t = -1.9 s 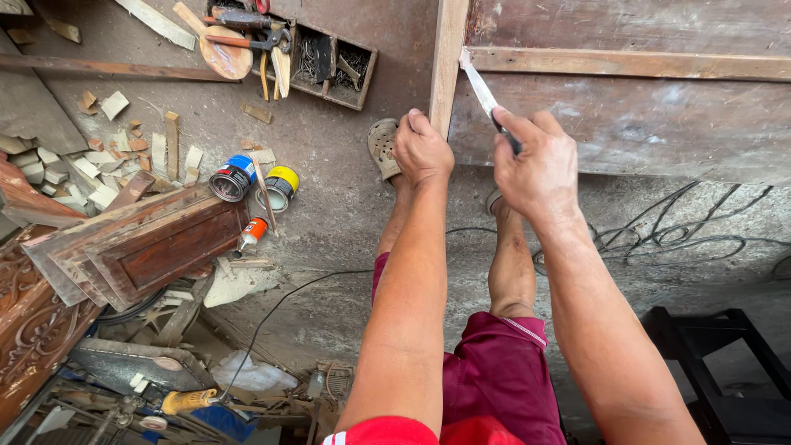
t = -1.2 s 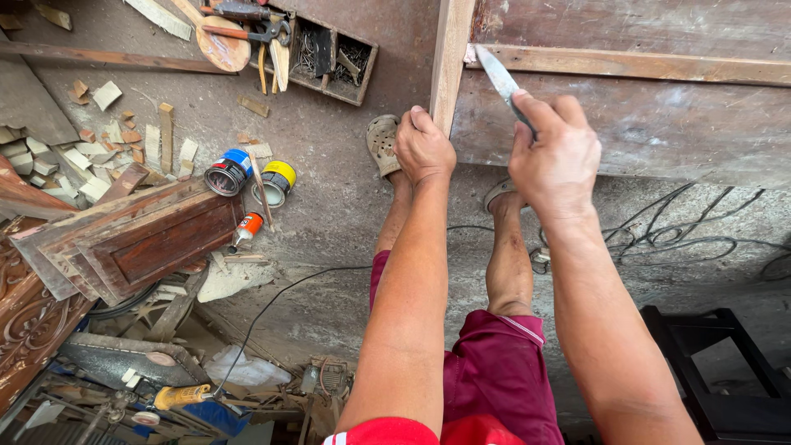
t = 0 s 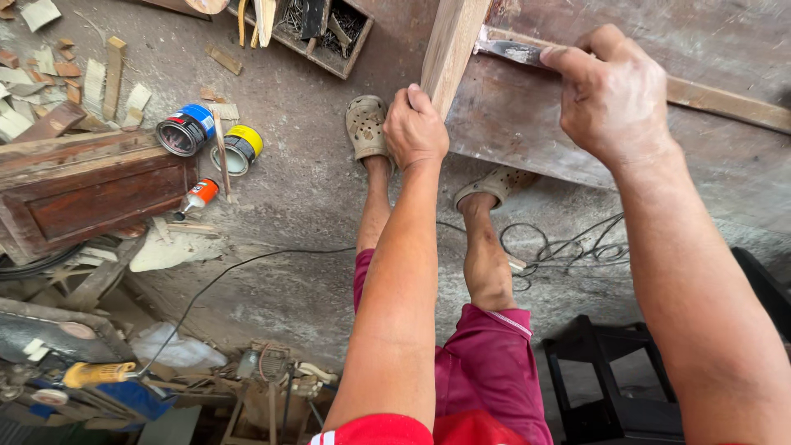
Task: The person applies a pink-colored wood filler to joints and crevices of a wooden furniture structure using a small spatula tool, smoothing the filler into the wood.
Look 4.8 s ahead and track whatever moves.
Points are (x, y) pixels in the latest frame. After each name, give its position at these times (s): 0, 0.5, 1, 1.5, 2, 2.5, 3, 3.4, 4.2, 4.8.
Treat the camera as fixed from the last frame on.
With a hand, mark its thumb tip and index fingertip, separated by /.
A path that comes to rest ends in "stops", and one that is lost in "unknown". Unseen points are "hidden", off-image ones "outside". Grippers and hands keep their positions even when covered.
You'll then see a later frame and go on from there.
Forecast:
small metal putty knife: (526, 54) (545, 42) (541, 47) (521, 57) (527, 59) (490, 83) (493, 86) (521, 65) (500, 70) (498, 77)
right hand: (578, 75)/(553, 65) (597, 59)/(566, 46) (593, 66)/(570, 49) (559, 93)/(540, 72) (561, 98)/(542, 74) (494, 130)/(492, 95) (505, 132)/(502, 98) (545, 104)/(535, 80) (517, 113)/(509, 81) (520, 117)/(509, 88)

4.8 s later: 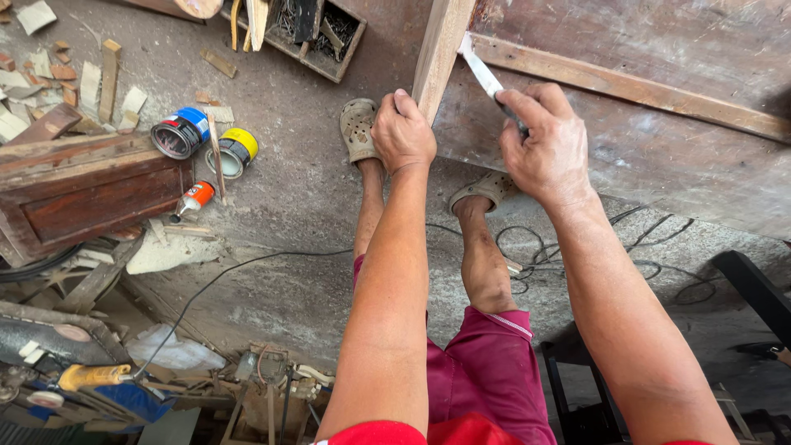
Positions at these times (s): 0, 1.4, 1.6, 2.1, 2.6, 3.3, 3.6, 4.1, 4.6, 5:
small metal putty knife: (492, 85) (513, 32) (512, 35) (521, 40) (509, 40) (533, 16) (508, 51) (514, 37) (525, 25) (521, 35)
right hand: (512, 125)/(502, 97) (587, 35)/(551, 37) (585, 29)/(550, 33) (579, 42)/(553, 36) (589, 35)/(553, 41) (592, 25)/(561, 27) (567, 58)/(541, 52) (576, 50)/(548, 40) (588, 36)/(563, 35) (577, 42)/(556, 39)

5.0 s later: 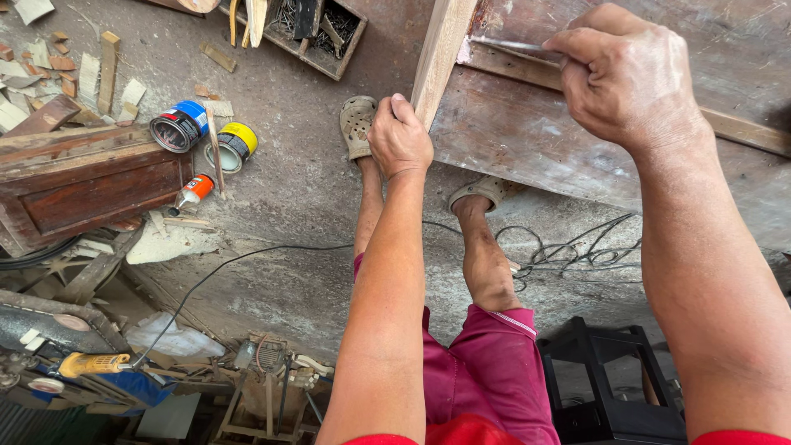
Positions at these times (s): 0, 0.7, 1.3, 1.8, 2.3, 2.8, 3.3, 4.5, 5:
small metal putty knife: (522, 47) (522, 46) (502, 80) (504, 76) (494, 97) (508, 71) (510, 67) (523, 48) (610, 117)
left hand: (398, 96)/(406, 109) (395, 97)/(403, 105) (396, 98)/(402, 107) (397, 94)/(404, 104) (397, 92)/(403, 103) (394, 92)/(401, 101) (394, 94)/(400, 106) (395, 92)/(399, 99) (376, 101)/(383, 103)
right hand: (577, 57)/(557, 52) (578, 56)/(561, 55) (540, 119)/(524, 95) (539, 108)/(526, 90) (543, 128)/(523, 104) (540, 96)/(528, 73) (547, 93)/(530, 76) (570, 54)/(549, 37) (629, 157)/(632, 128)

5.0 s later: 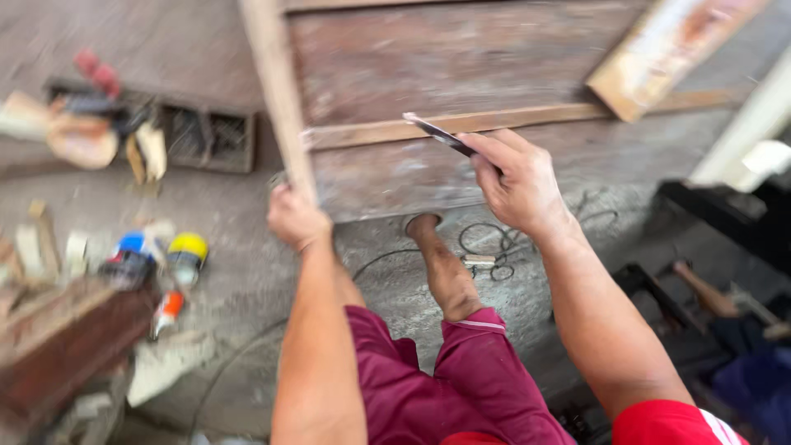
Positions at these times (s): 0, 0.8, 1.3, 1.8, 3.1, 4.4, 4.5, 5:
small metal putty knife: (449, 140) (669, 117) (663, 123) (670, 111) (363, 139) (369, 138) stops
left hand: (281, 188)/(292, 185) (266, 191)/(280, 193) (268, 192)/(285, 193) (272, 191)/(289, 190) (316, 181)/(325, 176) (316, 185)/(326, 181) stops
right hand: (480, 164)/(469, 142) (667, 147)/(682, 123) (667, 157)/(671, 132) (677, 150)/(678, 125) (396, 155)/(379, 142) (407, 144)/(388, 138) (405, 146)/(389, 139) (424, 128)/(394, 126)

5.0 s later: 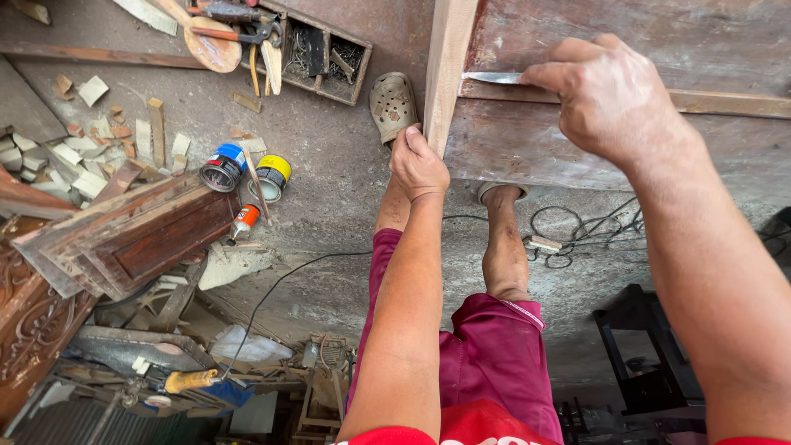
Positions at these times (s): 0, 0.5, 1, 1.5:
right hand: (572, 83)/(534, 74) (563, 90)/(540, 86) (555, 86)/(534, 85) (563, 87)/(535, 81)

